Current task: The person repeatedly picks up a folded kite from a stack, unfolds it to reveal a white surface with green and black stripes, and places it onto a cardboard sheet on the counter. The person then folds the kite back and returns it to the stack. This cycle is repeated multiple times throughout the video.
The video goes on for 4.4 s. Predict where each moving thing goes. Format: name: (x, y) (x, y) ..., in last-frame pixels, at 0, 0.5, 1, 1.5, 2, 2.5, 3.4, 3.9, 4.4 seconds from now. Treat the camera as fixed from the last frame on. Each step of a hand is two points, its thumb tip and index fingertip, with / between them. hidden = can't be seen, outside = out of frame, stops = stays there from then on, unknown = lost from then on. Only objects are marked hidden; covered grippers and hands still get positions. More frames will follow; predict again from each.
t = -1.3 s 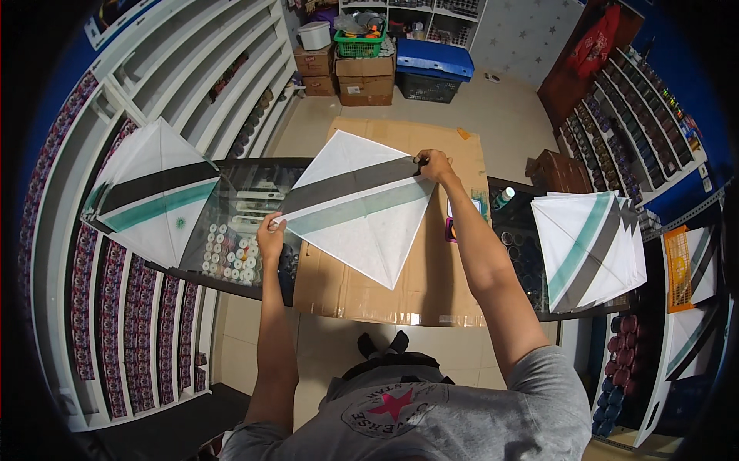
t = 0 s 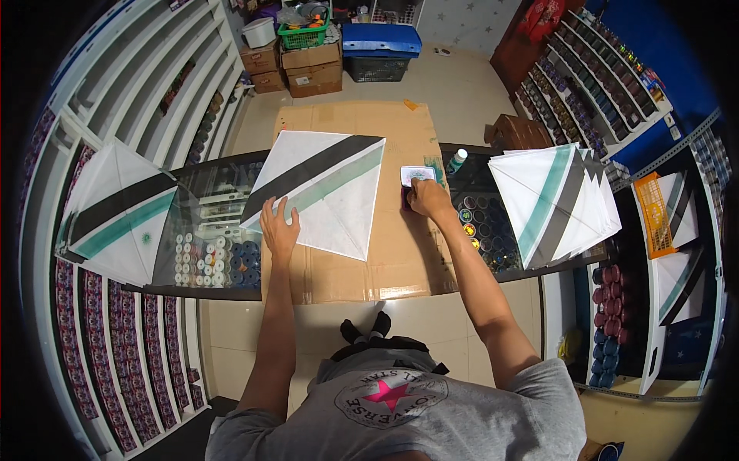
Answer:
stamp with orange wooden handle: (412, 197) (410, 197) (411, 195) (352, 202) (348, 207) (349, 198) (410, 196) (419, 197) (419, 197)
left hand: (293, 211)/(284, 199) (292, 212)/(284, 199) (293, 210)/(285, 198) (293, 210)/(285, 198) (294, 213)/(286, 201) (292, 210)/(284, 198) (291, 210)/(284, 197) (261, 211)/(254, 196) (260, 221)/(255, 204)
right hand: (415, 195)/(416, 188) (412, 195)/(414, 187) (412, 194)/(413, 182) (356, 202)/(351, 187) (353, 207)/(347, 193) (352, 197)/(352, 184) (413, 193)/(419, 182) (374, 153)/(376, 139) (369, 158)/(366, 143)

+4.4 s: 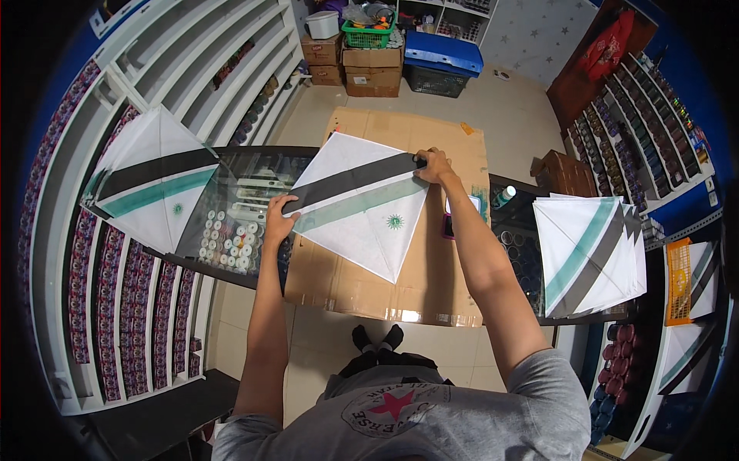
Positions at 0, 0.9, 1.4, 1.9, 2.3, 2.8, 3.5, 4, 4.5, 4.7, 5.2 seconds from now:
white kite with black and green stripes: (360, 201) (369, 136) (378, 132) (389, 135) (392, 147) (315, 168) (177, 227) (166, 237) (155, 231) (151, 228) (150, 216)
left hand: (297, 216)/(295, 199) (266, 155)/(266, 143) (266, 150)/(268, 139) (273, 147)/(276, 137) (268, 147)/(271, 136) (194, 156)/(191, 147) (112, 220)/(110, 213) (103, 240)/(102, 234) (99, 241)/(99, 235) (97, 237)/(97, 230) (100, 227)/(100, 222)
right hand: (416, 175)/(416, 159) (466, 128)/(471, 112) (478, 136)/(484, 119) (443, 95)/(447, 75) (425, 67)/(423, 47) (379, 82)/(379, 63) (222, 147)/(221, 131) (205, 153)/(197, 141) (190, 147)/(183, 138) (182, 146)/(175, 139) (179, 139)/(172, 132)

